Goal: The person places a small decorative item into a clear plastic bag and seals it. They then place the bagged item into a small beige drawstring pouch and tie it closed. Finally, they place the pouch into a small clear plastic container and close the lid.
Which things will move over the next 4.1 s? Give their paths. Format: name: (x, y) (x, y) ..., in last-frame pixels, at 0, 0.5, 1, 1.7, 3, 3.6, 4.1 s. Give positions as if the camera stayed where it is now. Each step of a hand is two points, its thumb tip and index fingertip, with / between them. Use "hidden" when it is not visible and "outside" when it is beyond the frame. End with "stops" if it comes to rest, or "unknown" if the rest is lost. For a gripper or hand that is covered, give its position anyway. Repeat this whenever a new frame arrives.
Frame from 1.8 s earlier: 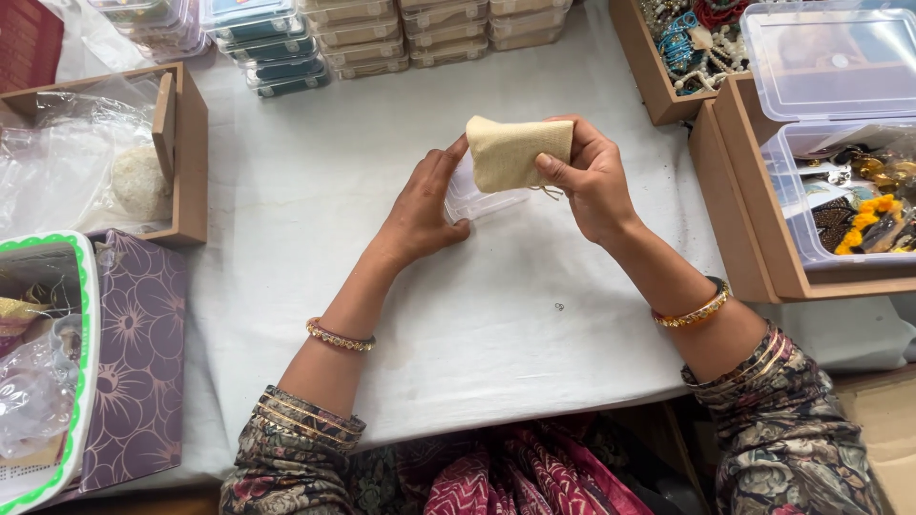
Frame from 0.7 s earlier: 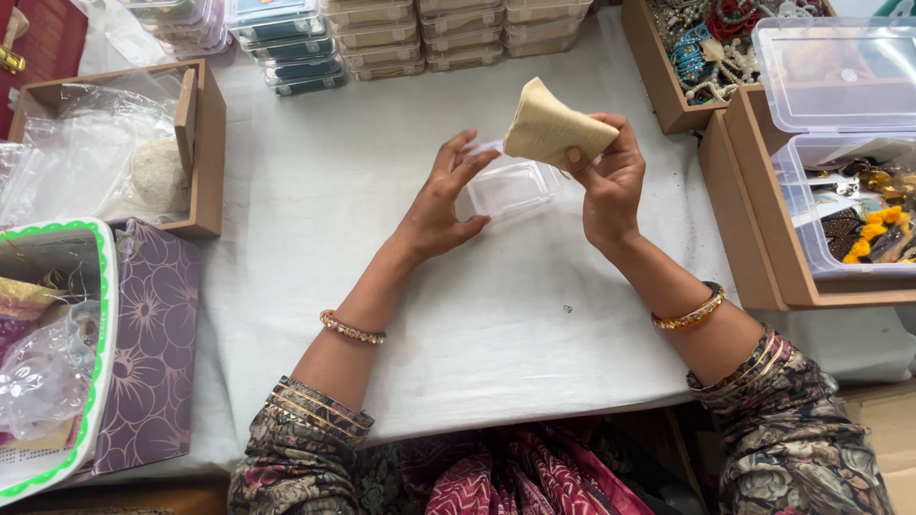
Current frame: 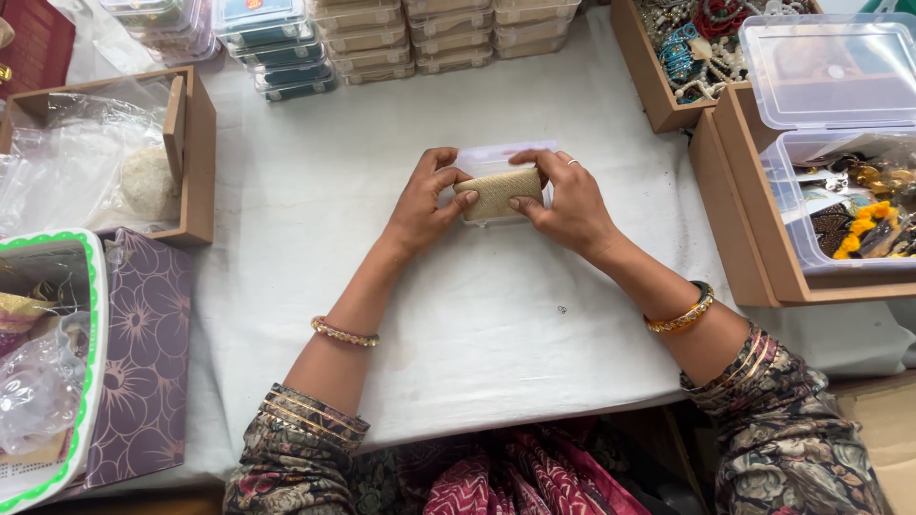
beige drawstring pouch: (501, 193) (498, 206) (499, 209) (503, 201) (502, 196) outside outside
small clear plastic container with red sticker: (504, 186) (501, 187) (500, 189) (508, 189) (500, 196) outside outside
left hand: (478, 198)/(473, 184) (473, 188)/(463, 190) (473, 196)/(466, 191) (451, 189)/(471, 152) (478, 209)/(497, 175) (494, 225)/(483, 174) (496, 223)/(484, 174)
right hand: (509, 203)/(515, 167) (511, 194)/(527, 188) (525, 201)/(528, 197) (529, 184)/(546, 147) (513, 231)/(521, 189) (591, 6)/outside (563, 16)/outside

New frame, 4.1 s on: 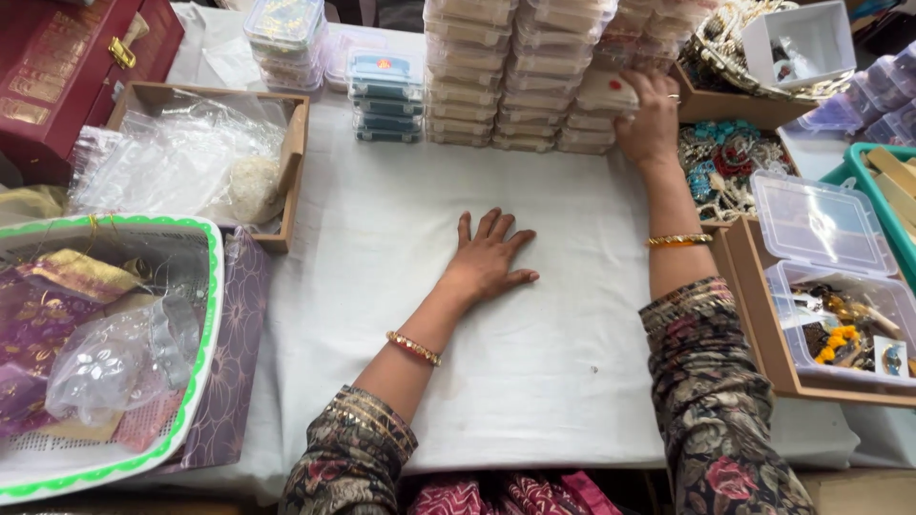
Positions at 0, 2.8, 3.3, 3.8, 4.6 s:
left hand: (538, 276)/(531, 232) (473, 363)/(486, 307) outside (109, 501)/(55, 497) outside

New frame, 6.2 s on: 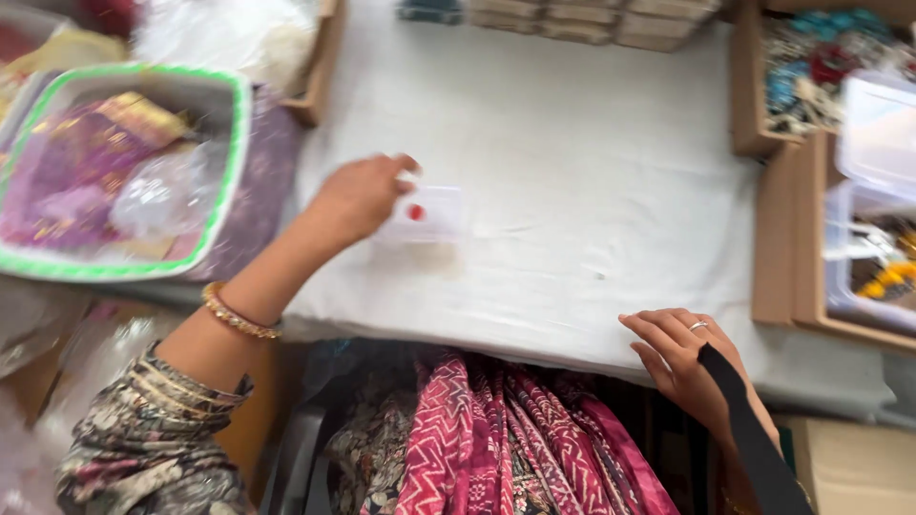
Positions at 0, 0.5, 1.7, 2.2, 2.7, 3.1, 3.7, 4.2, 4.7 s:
small clear plastic container with red and yellow sticker: (425, 215) (405, 157) stops
black and gold keychain: hidden (901, 264) (825, 216) (579, 192) (587, 208) (582, 211) stops
left hand: (409, 197)/(416, 183) (454, 257)/(520, 213) (584, 224)/(603, 198) (576, 174)/(584, 158) (558, 155)/(568, 156) (555, 158)/(573, 156) (563, 158)/(578, 136) (562, 165)/(572, 139) (553, 150)/(564, 118)
right hand: (634, 345)/(623, 316) (887, 319)/(894, 295) (867, 212)/(877, 192) (600, 182)/(597, 143) (603, 197)/(591, 158) (594, 197)/(581, 168) (595, 203)/(570, 175) (586, 208)/(572, 163) (584, 204)/(568, 182)

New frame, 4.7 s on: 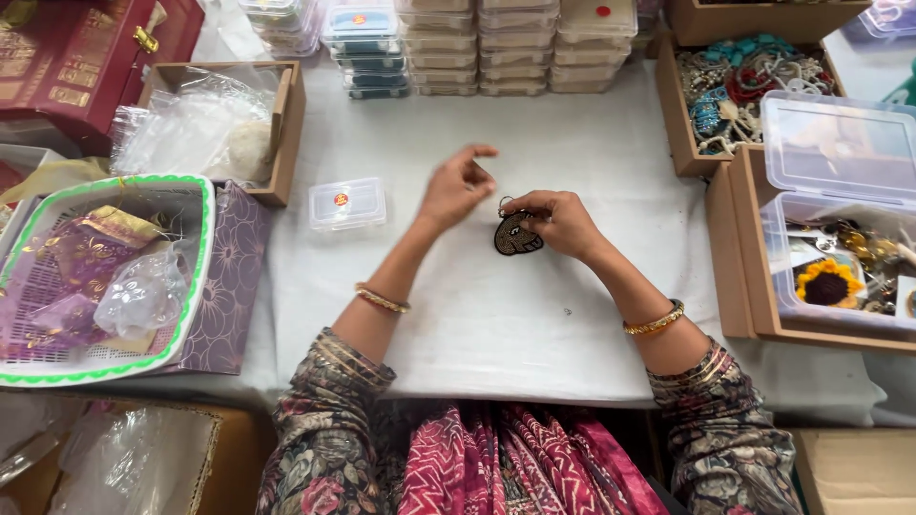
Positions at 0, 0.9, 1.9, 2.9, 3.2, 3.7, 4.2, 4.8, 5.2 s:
black and gold keychain: (518, 235) (518, 237) (532, 224) (542, 237) (546, 254) (539, 235) (527, 228) (533, 219) (547, 206)
small clear plastic bag: hidden hidden (484, 209) (478, 201) (466, 198) stops
left hand: (485, 181)/(489, 152) (187, 135)/(160, 127) (487, 175)/(495, 154) (494, 248)/(489, 229) (507, 219)/(516, 212) (513, 215)/(519, 213) (507, 203)/(514, 196) (516, 217)/(523, 191) (485, 251)/(487, 231)
right hand: (523, 225)/(504, 206) (521, 228)/(509, 208) (540, 222)/(544, 206) (541, 245)/(531, 211) (549, 257)/(528, 215) (540, 235)/(533, 207) (537, 224)/(529, 201) (531, 221)/(529, 194) (544, 208)/(546, 184)

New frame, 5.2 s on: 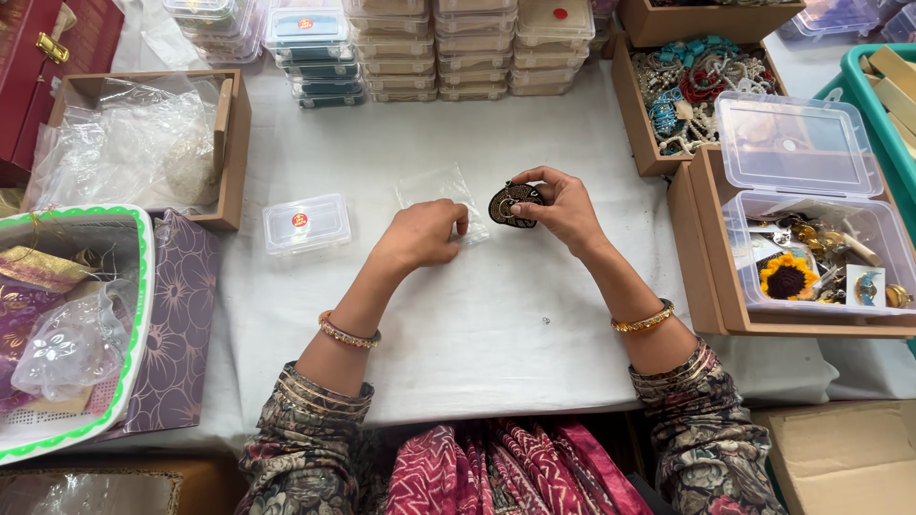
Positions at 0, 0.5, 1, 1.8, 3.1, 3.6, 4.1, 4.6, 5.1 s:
black and gold keychain: (515, 205) (511, 206) (513, 204) (499, 230) (500, 243) (509, 230) (509, 225) (505, 214) (501, 207)
small clear plastic bag: (439, 200) (442, 194) (447, 201) (455, 212) (454, 205) (447, 191) (435, 193) stops
left hand: (455, 253)/(456, 233) (453, 219)/(455, 217) (477, 238)/(465, 224) (477, 245)/(479, 219) (484, 248)/(487, 224) (476, 219)/(482, 204) (475, 222)/(482, 191) (487, 220)/(489, 194) (487, 210)/(490, 194)
right hand: (513, 207)/(513, 182) (510, 208)/(510, 183) (511, 206)/(514, 181) (499, 233)/(493, 208) (504, 243)/(492, 223) (515, 223)/(511, 203) (517, 213)/(516, 202) (510, 209)/(513, 193) (511, 219)/(504, 186)

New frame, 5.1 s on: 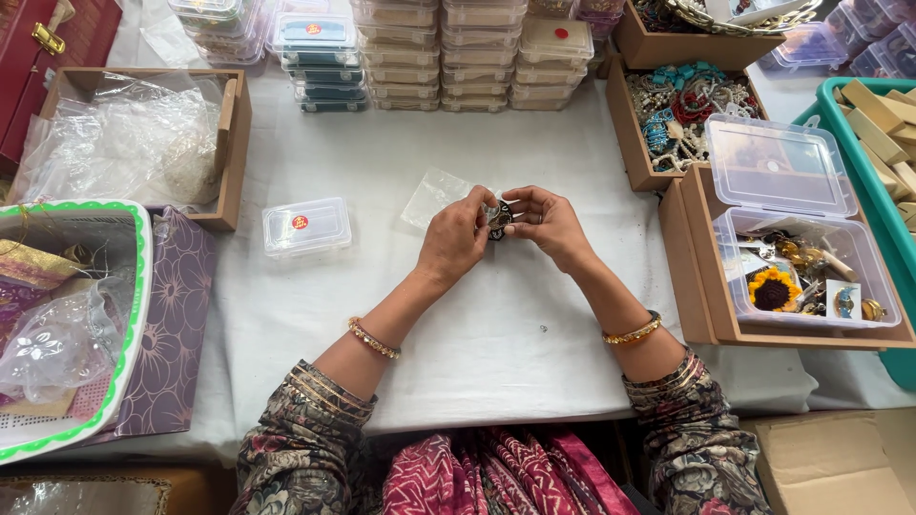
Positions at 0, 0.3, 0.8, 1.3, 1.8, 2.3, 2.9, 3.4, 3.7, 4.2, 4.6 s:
black and gold keychain: (497, 219) (490, 219) (480, 224) (491, 229) (480, 224) (474, 219) (512, 258) (485, 212) (498, 207) (489, 228) (481, 229)
small clear plastic bag: (441, 203) (440, 201) (436, 205) (488, 221) (477, 229) (476, 223) (526, 258) (492, 199) (498, 206) (487, 231) (479, 229)
left hand: (483, 221)/(487, 206) (487, 228)/(490, 209) (467, 231)/(477, 203) (488, 242)/(499, 224) (472, 219)/(472, 197) (458, 240)/(464, 184) (495, 239)/(508, 184) (479, 195)/(472, 194) (485, 200)/(483, 196) (471, 242)/(467, 235) (464, 238)/(463, 217)
right hand: (506, 230)/(500, 199) (498, 226)/(508, 215) (493, 237)/(496, 218) (503, 237)/(497, 194) (507, 238)/(501, 205) (499, 236)/(499, 207) (539, 227)/(537, 225) (506, 220)/(511, 189) (523, 200)/(527, 201) (504, 262)/(505, 244) (498, 234)/(503, 218)

